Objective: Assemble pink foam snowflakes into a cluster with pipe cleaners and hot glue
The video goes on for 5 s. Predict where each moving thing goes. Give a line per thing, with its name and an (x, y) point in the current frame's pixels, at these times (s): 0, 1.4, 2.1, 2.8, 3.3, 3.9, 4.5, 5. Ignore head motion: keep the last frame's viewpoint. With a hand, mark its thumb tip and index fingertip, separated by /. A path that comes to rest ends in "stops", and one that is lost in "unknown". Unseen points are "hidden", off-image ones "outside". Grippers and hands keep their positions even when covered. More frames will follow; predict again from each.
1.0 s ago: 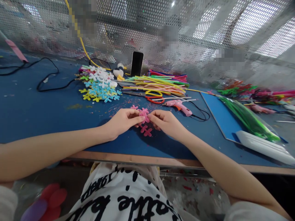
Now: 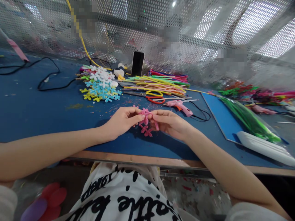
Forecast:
pink foam snowflake cluster: (146, 117) (147, 124) (147, 123) (146, 123) (148, 125) (148, 124) (148, 122) (147, 121)
left hand: (146, 116)/(144, 120) (150, 126)/(145, 130) (150, 125)/(144, 127) (143, 125)/(142, 126) (148, 128)/(145, 129) (150, 126)/(145, 131) (146, 126)/(145, 126) (148, 124)/(143, 127)
right hand: (152, 118)/(149, 118) (152, 127)/(148, 126) (152, 124)/(148, 123) (151, 125)/(148, 125) (152, 127)/(155, 133) (153, 127)/(150, 124) (149, 124)/(155, 131) (149, 120)/(154, 130)

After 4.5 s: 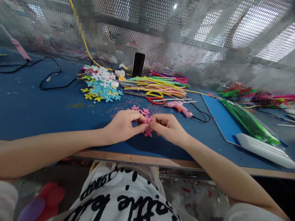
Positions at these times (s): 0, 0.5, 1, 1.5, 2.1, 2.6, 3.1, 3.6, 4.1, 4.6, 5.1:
pink foam snowflake cluster: (148, 122) (147, 121) (147, 117) (147, 117) (147, 120) (147, 122) (148, 118) (147, 115) (146, 115) (145, 118) (144, 120)
left hand: (146, 125)/(145, 126) (148, 123)/(143, 127) (147, 115)/(145, 122) (149, 118)/(146, 121) (147, 120)/(147, 121) (147, 120)/(146, 122) (148, 118)/(146, 118) (148, 116)/(144, 114) (147, 117)/(143, 116) (149, 119)/(146, 118) (140, 119)/(141, 122)
right hand: (149, 124)/(155, 131) (149, 120)/(154, 130) (151, 114)/(158, 123) (150, 115)/(151, 120) (148, 117)/(151, 120) (148, 119)/(153, 122) (152, 111)/(152, 118) (148, 118)/(146, 117) (148, 117)/(147, 117) (147, 118)/(144, 115) (147, 119)/(149, 118)

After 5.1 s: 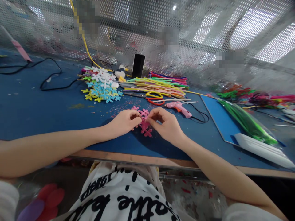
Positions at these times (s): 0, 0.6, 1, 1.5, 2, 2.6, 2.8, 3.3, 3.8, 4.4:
left hand: (140, 120)/(141, 123) (147, 117)/(144, 119) (148, 120)/(145, 113) (146, 118)/(141, 110) (145, 122)/(141, 116) (145, 119)/(142, 111) (147, 118)/(143, 111) (148, 122)/(144, 113) (144, 116)/(142, 109) (149, 115)/(147, 118)
right hand: (147, 119)/(149, 118) (148, 118)/(151, 114) (147, 118)/(147, 113) (146, 120)/(149, 115) (148, 121)/(150, 114) (147, 120)/(149, 114) (147, 120)/(150, 114) (147, 120)/(158, 116) (150, 115)/(153, 112) (151, 113)/(150, 114)

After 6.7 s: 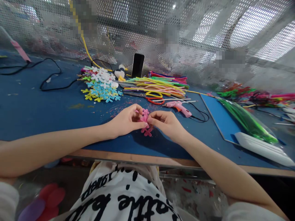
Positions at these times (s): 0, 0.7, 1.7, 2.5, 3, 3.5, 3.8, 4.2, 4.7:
left hand: (148, 126)/(142, 115) (147, 117)/(145, 118) (148, 115)/(143, 117) (145, 116)/(144, 118) (148, 116)/(144, 118) (145, 118)/(142, 120) (146, 120)/(146, 121) (150, 122)/(143, 119) (148, 115)/(145, 115)
right hand: (146, 119)/(147, 123) (150, 117)/(148, 118) (146, 124)/(143, 110) (149, 122)/(145, 113) (149, 118)/(145, 114) (146, 118)/(148, 122) (147, 117)/(150, 122) (148, 118)/(146, 120) (147, 120)/(152, 100)

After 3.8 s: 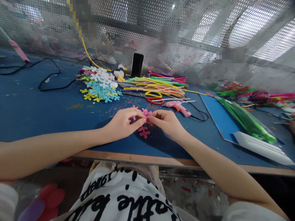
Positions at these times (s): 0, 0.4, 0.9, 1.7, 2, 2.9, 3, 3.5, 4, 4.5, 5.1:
left hand: (146, 120)/(146, 121) (149, 122)/(143, 119) (147, 114)/(144, 115) (149, 118)/(145, 119) (149, 118)/(146, 119) (146, 118)/(145, 121) (145, 119)/(144, 122) (146, 121)/(146, 120) (146, 121)/(147, 119) (151, 123)/(149, 123) (147, 111)/(144, 110)
right hand: (147, 117)/(150, 122) (147, 118)/(145, 120) (146, 119)/(151, 100) (148, 117)/(151, 119) (151, 118)/(151, 118) (151, 118)/(148, 119) (150, 118)/(149, 120) (146, 120)/(149, 122) (148, 121)/(148, 122) (149, 123)/(150, 123) (153, 116)/(152, 118)

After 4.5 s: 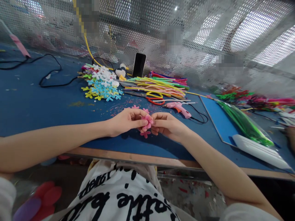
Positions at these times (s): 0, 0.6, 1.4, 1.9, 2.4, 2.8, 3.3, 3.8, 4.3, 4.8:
pink foam snowflake cluster: (147, 122) (149, 115) (147, 121) (147, 118) (147, 120) (147, 120) (146, 115) stops
left hand: (153, 123)/(150, 123) (148, 111)/(145, 109) (147, 124)/(148, 122) (150, 120)/(147, 123) (150, 126)/(146, 125) (152, 126)/(147, 125) (149, 117)/(146, 120) (149, 120)/(145, 122) (148, 116)/(144, 118) (146, 118)/(140, 121)
right hand: (151, 123)/(151, 123) (154, 117)/(153, 118) (148, 122)/(150, 120) (148, 120)/(148, 120) (147, 122)/(148, 118) (146, 123)/(146, 118) (150, 115)/(151, 119) (149, 118)/(150, 123) (149, 115)/(151, 120) (148, 116)/(150, 121)

